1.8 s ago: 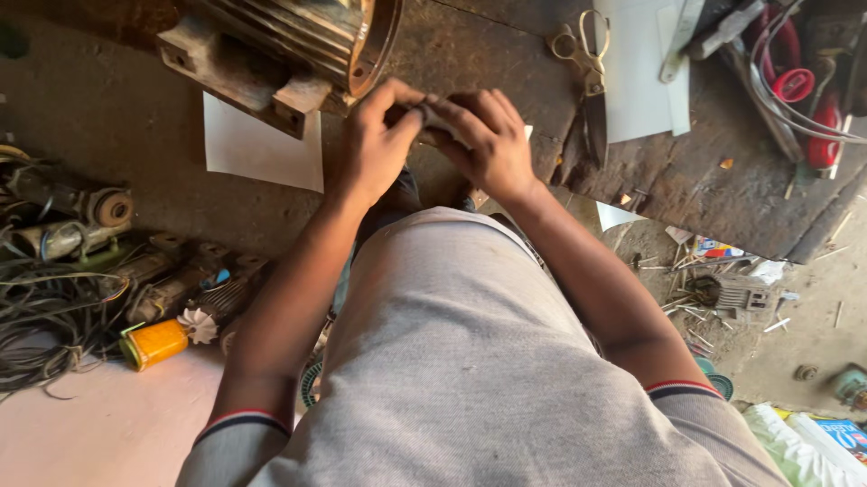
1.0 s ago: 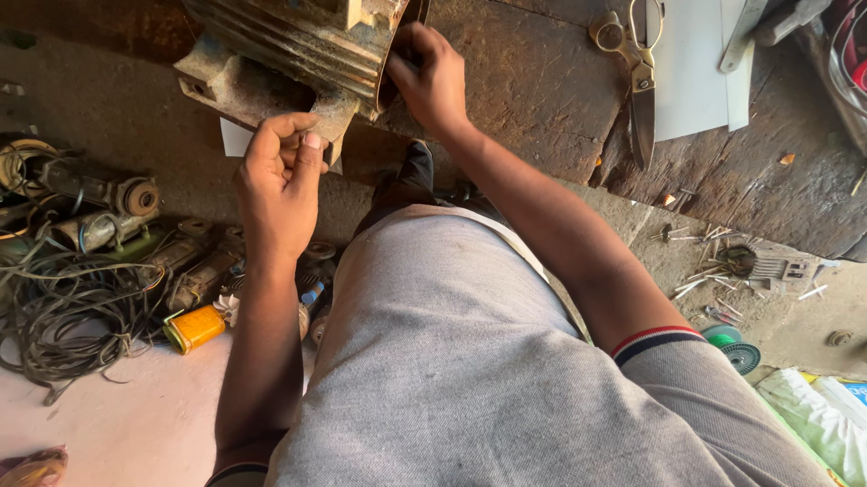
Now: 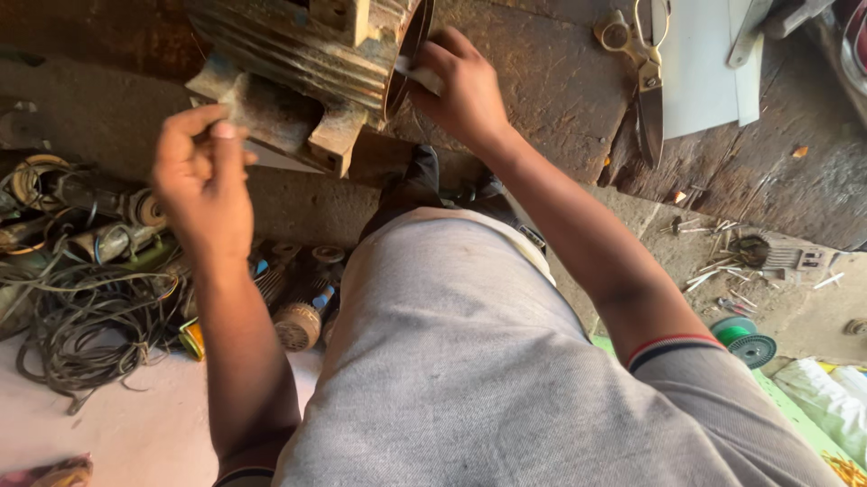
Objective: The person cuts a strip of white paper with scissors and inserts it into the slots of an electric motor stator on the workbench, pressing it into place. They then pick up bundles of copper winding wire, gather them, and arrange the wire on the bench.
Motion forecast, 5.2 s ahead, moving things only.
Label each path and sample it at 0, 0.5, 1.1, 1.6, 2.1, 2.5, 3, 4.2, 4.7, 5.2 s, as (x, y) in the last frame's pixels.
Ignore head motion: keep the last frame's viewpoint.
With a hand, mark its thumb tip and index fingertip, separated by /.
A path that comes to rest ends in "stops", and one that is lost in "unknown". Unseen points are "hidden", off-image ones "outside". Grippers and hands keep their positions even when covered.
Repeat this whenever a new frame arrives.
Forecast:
white paper strip: (748, 78) (748, 78) (748, 78) (748, 78) (706, 113) (705, 100) (683, 203) (667, 310) (640, 213) (595, 210)
left hand: (228, 125)/(227, 113) (159, 40)/(159, 28) outside outside (134, 143)/(150, 120) (529, 193)/(530, 178) (589, 223)/(595, 203) (561, 191)/(553, 181) (530, 167)/(523, 155) (532, 177)/(530, 123)
right hand: (408, 81)/(410, 65) (403, 76)/(410, 67) (409, 105)/(391, 70) (564, 93)/(553, 62) (653, 208)/(680, 171) (644, 186)/(679, 143) (647, 195)/(663, 186) (574, 197)/(582, 183) (559, 184)/(570, 157) (568, 152)/(573, 125)

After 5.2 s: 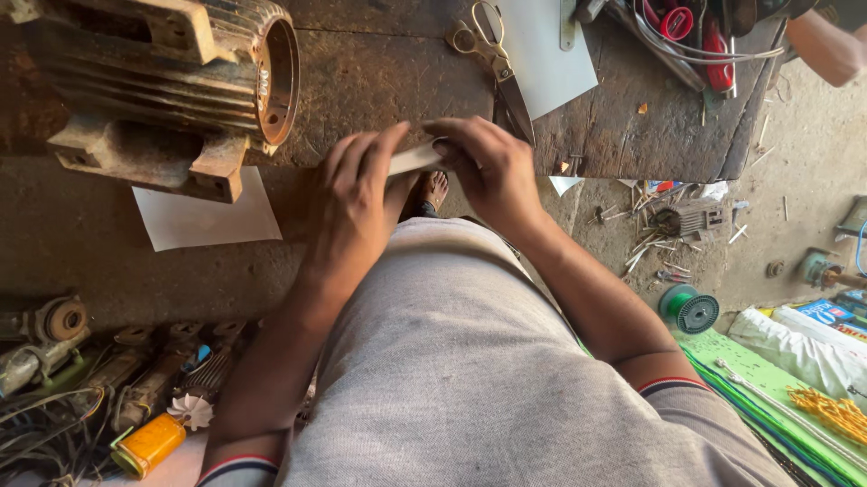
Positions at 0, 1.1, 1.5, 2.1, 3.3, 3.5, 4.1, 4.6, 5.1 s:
brass-handled scissors: (500, 66) (500, 66) (500, 66) (475, 75) (465, 86) (469, 137) (479, 139) (465, 97) (466, 109)
white paper strip: (413, 158) (420, 180) (435, 117) (363, 97) (352, 113) (417, 115) (462, 155) (357, 89) (361, 92)
left hand: (416, 178)/(395, 129) (423, 155)/(418, 142) (424, 108)/(423, 109) (423, 121)/(424, 90) (414, 104)/(423, 95) (433, 144)/(439, 148) (430, 119)/(427, 115) (419, 112)/(417, 104) (414, 131)/(418, 115)
right hand: (440, 151)/(435, 126) (438, 150)/(439, 144) (443, 119)/(450, 107) (459, 74)/(467, 60) (440, 69)/(452, 57) (435, 112)/(438, 137) (441, 123)/(450, 104) (443, 93)/(456, 79) (445, 99)/(443, 86)

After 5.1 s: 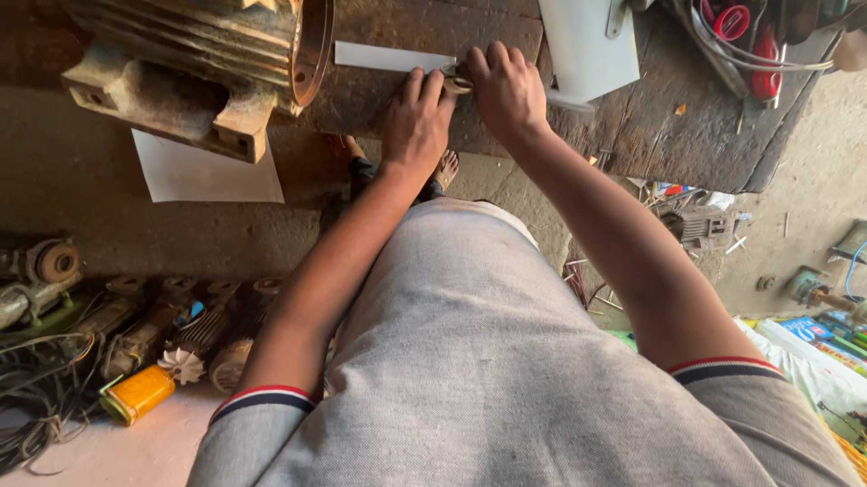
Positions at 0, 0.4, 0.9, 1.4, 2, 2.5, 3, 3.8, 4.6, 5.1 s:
brass-handled scissors: (501, 89) (506, 49) (504, 55) stops
white paper strip: (396, 60) (378, 83) (385, 105) (320, 66) (323, 67) (326, 67) (314, 70) hidden hidden hidden
left hand: (443, 107)/(448, 90) (445, 68)/(458, 51) (349, 89)/(346, 82) (251, 117)/(234, 105) (228, 127)/(215, 119) (109, 119)/(98, 116) (15, 5)/(35, 14) outside/(75, 2) outside (0, 135)/outside
right hand: (479, 76)/(478, 62) (484, 44)/(510, 7) (375, 123)/(372, 77) (316, 68)/(320, 51) (294, 61)/(302, 51) (307, 72)/(310, 57) (320, 81)/(325, 67) (318, 114)/(295, 73) (564, 24)/outside outside

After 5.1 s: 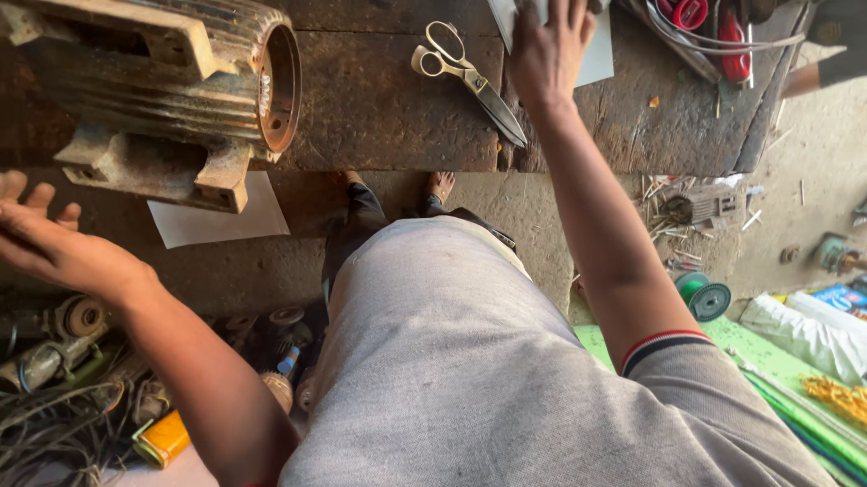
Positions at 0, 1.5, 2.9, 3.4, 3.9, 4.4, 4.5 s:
white paper strip: hidden (426, 101) (428, 167) (413, 170) (394, 184) (410, 188) (408, 192)
left hand: (8, 217)/outside (417, 136)/(391, 94) (428, 165)/(423, 152) (422, 188)/(413, 149) (428, 196)/(429, 178) (408, 189)/(404, 175) (406, 188)/(402, 175)
right hand: (517, 10)/outside (415, 164)/(412, 151) (449, 152)/(452, 148) (439, 166)/(439, 156) (450, 192)/(457, 185) (418, 210)/(418, 191) (415, 208)/(414, 192)

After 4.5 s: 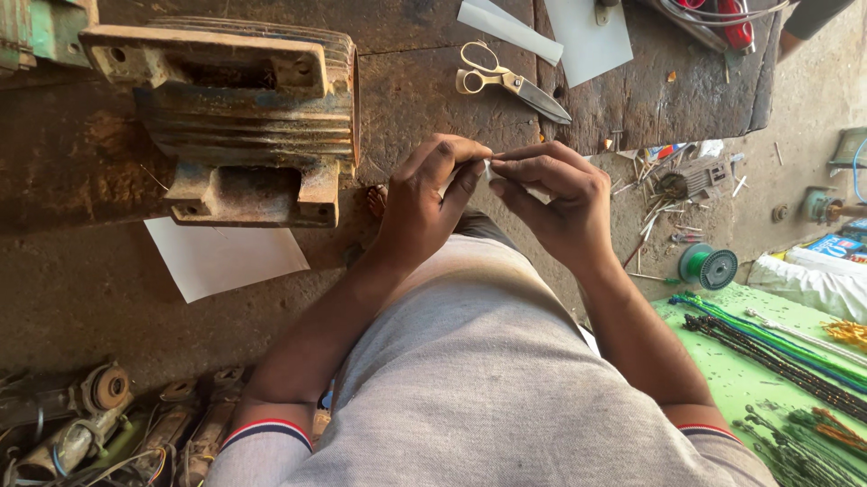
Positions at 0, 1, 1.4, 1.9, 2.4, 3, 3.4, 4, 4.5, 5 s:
brass-handled scissors: (511, 81) (511, 81) (511, 81) (521, 98) (512, 108) (514, 94) (533, 109) (525, 123) (497, 124) (492, 102)
white paper strip: (488, 169) (485, 187) (486, 158) (414, 104) (417, 97) (408, 97) (491, 127) (413, 73) (407, 98) (395, 100)
left hand: (484, 165)/(482, 153) (490, 163)/(487, 153) (491, 142)/(486, 141) (461, 140)/(469, 117) (458, 152)/(470, 118) (460, 124)/(472, 112) (498, 211)/(496, 209) (480, 79)/(471, 82) (446, 152)/(458, 122) (446, 138)/(450, 127)
right hand: (494, 184)/(495, 167) (504, 164)/(504, 156) (502, 152)/(505, 144) (507, 101)/(508, 83) (484, 103)/(486, 94) (483, 88)/(490, 85) (498, 110)/(502, 91) (504, 101)/(516, 100) (473, 119)/(483, 110) (477, 104)/(472, 84)

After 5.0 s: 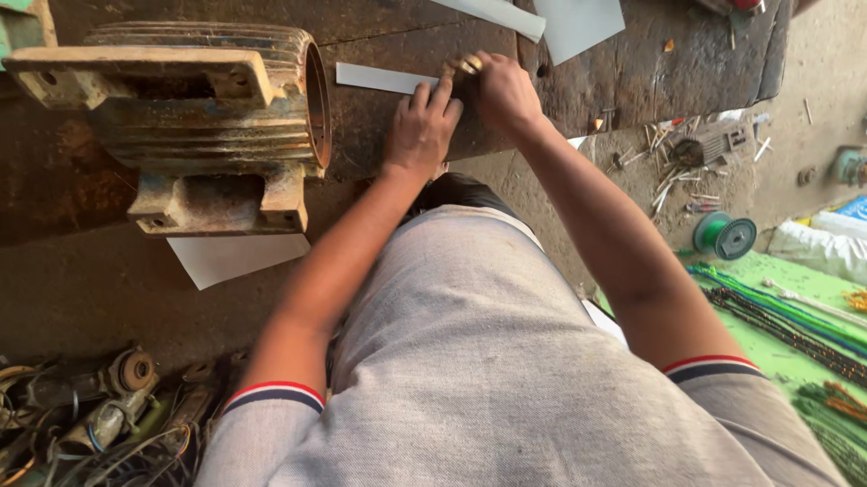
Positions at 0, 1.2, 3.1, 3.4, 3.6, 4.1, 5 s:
ribbed metal motor stator housing: (206, 115) (210, 122) hidden hidden hidden (206, 88) (297, 12)
brass-handled scissors: (490, 78) (507, 57) (507, 57) (507, 57) (507, 57) (507, 57) hidden
white paper strip: (390, 81) (350, 88) (314, 80) (304, 79) hidden hidden hidden
left hand: (445, 118)/(448, 107) (215, 102)/(136, 57) unknown
right hand: (476, 80)/(470, 59) (337, 97)/(332, 76) (325, 92)/(323, 80) (311, 88)/(304, 73) (309, 83)/(303, 72) (294, 61)/(287, 47) outside

